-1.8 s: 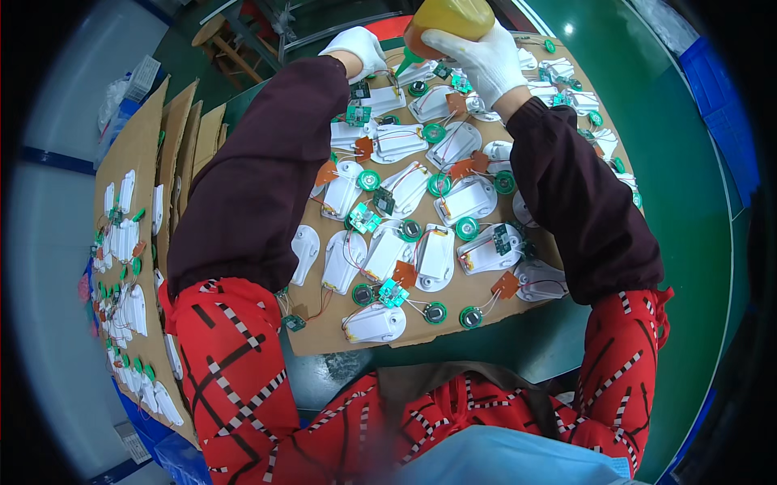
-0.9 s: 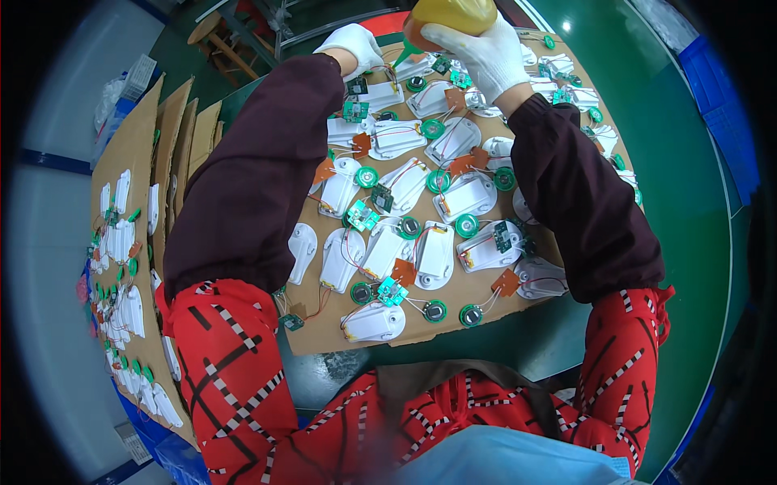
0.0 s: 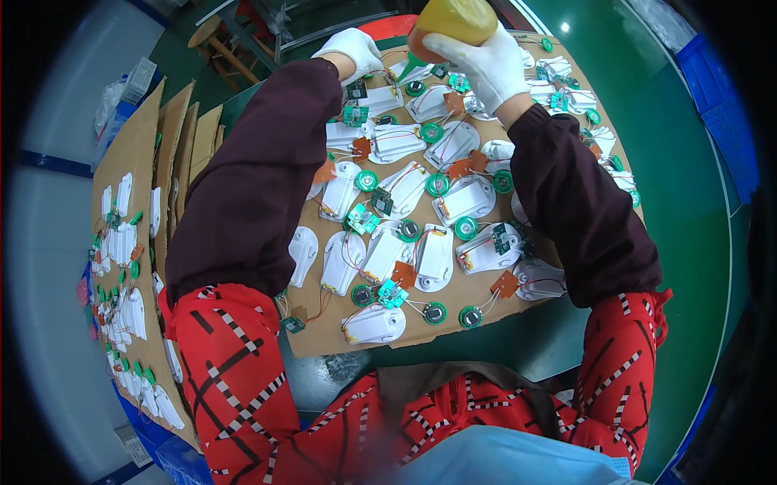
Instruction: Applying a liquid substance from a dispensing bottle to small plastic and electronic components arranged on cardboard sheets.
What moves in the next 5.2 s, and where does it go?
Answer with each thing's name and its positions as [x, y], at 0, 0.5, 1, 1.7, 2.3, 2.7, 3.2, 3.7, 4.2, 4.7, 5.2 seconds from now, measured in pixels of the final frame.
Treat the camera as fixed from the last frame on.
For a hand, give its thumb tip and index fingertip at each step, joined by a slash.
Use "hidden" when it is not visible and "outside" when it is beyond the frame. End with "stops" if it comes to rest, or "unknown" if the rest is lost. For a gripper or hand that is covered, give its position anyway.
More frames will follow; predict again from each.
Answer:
squeeze bottle of amber glue with green nozzle: [450, 25] [606, 68] [630, 168] [613, 153] [615, 152] [612, 157] [603, 153] [608, 149] [631, 170] [633, 172] [636, 174]
left hand: [376, 68]/[374, 63] [336, 32]/[336, 27] [252, 82]/[270, 59] [371, 281]/[370, 258] [387, 267]/[386, 241] [355, 278]/[352, 251] [358, 302]/[358, 286] [369, 301]/[363, 274] [397, 314]/[404, 309] [500, 323]/[513, 305] [534, 263]/[532, 260]
right hand: [425, 42]/[445, 10] [626, 72]/[597, 55] [643, 180]/[634, 160] [628, 156]/[605, 143] [633, 159]/[608, 139] [627, 161]/[604, 146] [619, 159]/[601, 137] [621, 154]/[599, 133] [651, 178]/[633, 149] [650, 176]/[630, 148] [655, 178]/[637, 149]

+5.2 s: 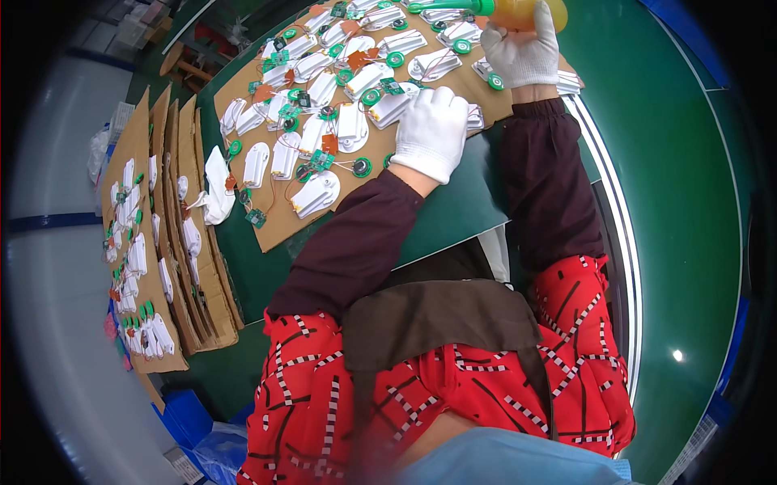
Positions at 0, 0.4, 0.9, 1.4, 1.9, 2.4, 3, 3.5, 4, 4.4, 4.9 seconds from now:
squeeze bottle of amber glue with green nozzle: [526, 12] [613, 111] [591, 135] [558, 115] [560, 105] [545, 114] [561, 131] [566, 127] [579, 117] [632, 111] [595, 21]
white plastic housing with orange board and speaker: [471, 118] [472, 120] [474, 116] [475, 118] [471, 117] [472, 117] [470, 116] [470, 116] [468, 113] [462, 113] [464, 133]
left hand: [463, 119]/[457, 114] [460, 121]/[460, 120] [473, 95]/[465, 91] [468, 105]/[460, 93] [478, 114]/[461, 96] [473, 116]/[463, 97] [476, 115]/[463, 97] [475, 115]/[462, 98] [472, 113]/[462, 97] [467, 122]/[459, 95] [438, 59]/[429, 43]
right hand: [542, 5]/outside [638, 130]/[617, 102] [584, 146]/[603, 117] [525, 127]/[557, 96] [533, 118]/[564, 84] [504, 135]/[549, 88] [522, 148]/[558, 114] [529, 141]/[570, 102] [568, 116]/[586, 100] [635, 109]/[633, 91] outside

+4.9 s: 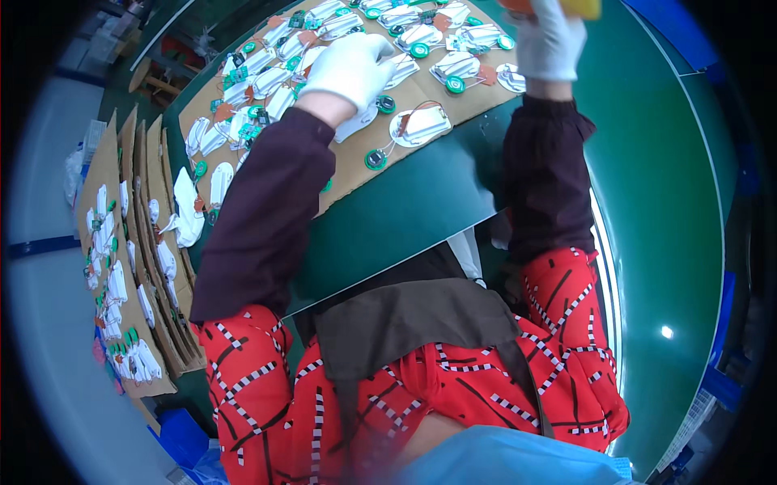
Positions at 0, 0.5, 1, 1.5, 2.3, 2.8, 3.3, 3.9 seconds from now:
squeeze bottle of amber glue with green nozzle: [556, 6] [550, 14] [474, 29] [473, 29] [459, 35] [464, 38] [467, 38] [491, 33]
white plastic housing with wired green board: [397, 69] [398, 79] [392, 83] stops
left hand: [393, 60]/[384, 44] [386, 81]/[380, 71] [393, 58]/[388, 49] [396, 53]/[389, 48] [402, 81]/[383, 70] [388, 78]/[380, 71] [389, 79]/[382, 72] [389, 85]/[378, 75]
right hand: outside [561, 5]/outside [448, 34]/outside [442, 38]/outside [427, 50]/outside [435, 47]/outside [441, 42]/outside [455, 24]/outside

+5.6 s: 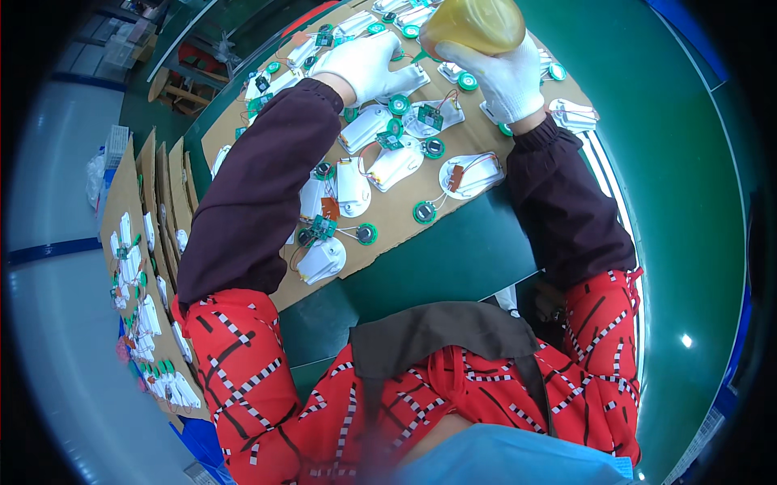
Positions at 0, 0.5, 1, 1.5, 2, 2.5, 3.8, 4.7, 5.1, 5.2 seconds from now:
squeeze bottle of amber glue with green nozzle: [474, 25] [470, 27] [470, 32] [475, 24] [545, 12] outside outside outside stops
white plastic housing with red wires: [407, 80] [410, 79] [411, 80] [409, 77] [405, 93] [400, 105] stops
left hand: [408, 66]/[391, 56] [415, 77]/[396, 54] [412, 78]/[398, 53] [405, 79]/[391, 55] [395, 98]/[377, 87] [371, 47]/[369, 40] [379, 33]/[364, 27] [389, 49]/[366, 47] stops
right hand: [446, 46]/[461, 14] [436, 48]/outside [439, 55]/outside [444, 44]/outside [531, 2]/outside outside [380, 12]/outside [380, 15]/outside [377, 19]/outside [382, 18]/outside

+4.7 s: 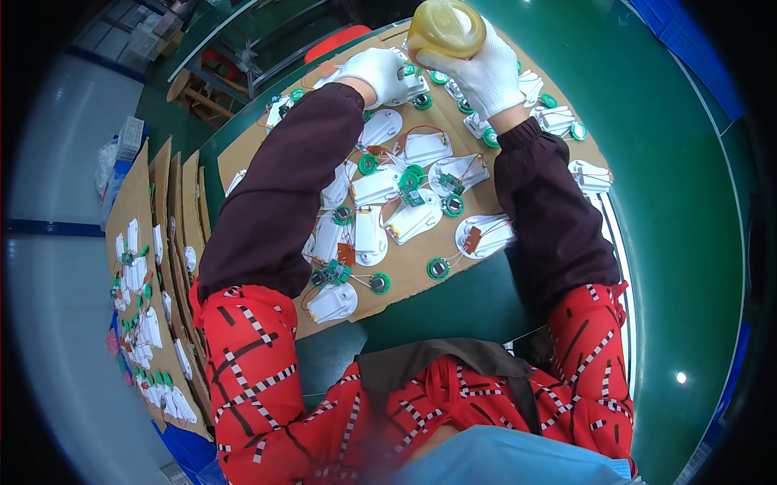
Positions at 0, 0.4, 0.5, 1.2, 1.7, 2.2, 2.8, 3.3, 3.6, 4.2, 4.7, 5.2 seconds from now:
squeeze bottle of amber glue with green nozzle: [446, 30] [443, 33] [445, 31] [466, 29] [571, 19] [426, 46] [412, 67] [405, 75] [408, 77] [409, 81] [410, 86] [418, 83]
left hand: [420, 86]/[396, 79] [418, 86]/[399, 76] [416, 87]/[397, 80] [413, 92]/[395, 82] [399, 85]/[384, 62] [367, 131]/[358, 124] [357, 133]/[352, 133] [346, 133]/[349, 119] [332, 125]/[343, 114] [360, 119]/[353, 113] [362, 130]/[357, 123] [358, 128]/[349, 124]
right hand: [419, 55]/[457, 20] [416, 60]/[448, 10] [421, 58]/[455, 10] [440, 44]/[474, 17] outside [407, 46]/[417, 11] [391, 78]/[403, 34] [384, 93]/[391, 52] [389, 87]/[398, 42] [392, 90]/[402, 43] [394, 94]/[401, 52] [405, 86]/[407, 66]

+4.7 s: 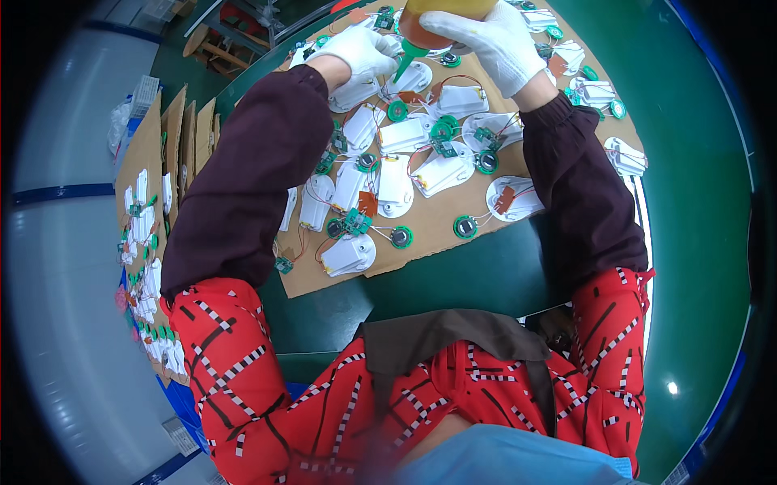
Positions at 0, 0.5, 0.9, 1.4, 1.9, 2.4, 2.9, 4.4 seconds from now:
left hand: [391, 67]/[386, 62] [386, 66]/[376, 63] [391, 63]/[386, 60] [376, 79]/[368, 83] [370, 96]/[358, 94] [368, 96]/[361, 94] [369, 96]/[361, 95] [388, 69]/[375, 68]
right hand: [425, 19]/outside [439, 14]/outside [439, 13]/outside [446, 14]/outside [444, 20]/[443, 10] [438, 26]/[439, 5] [427, 40]/[430, 10] [427, 24]/outside

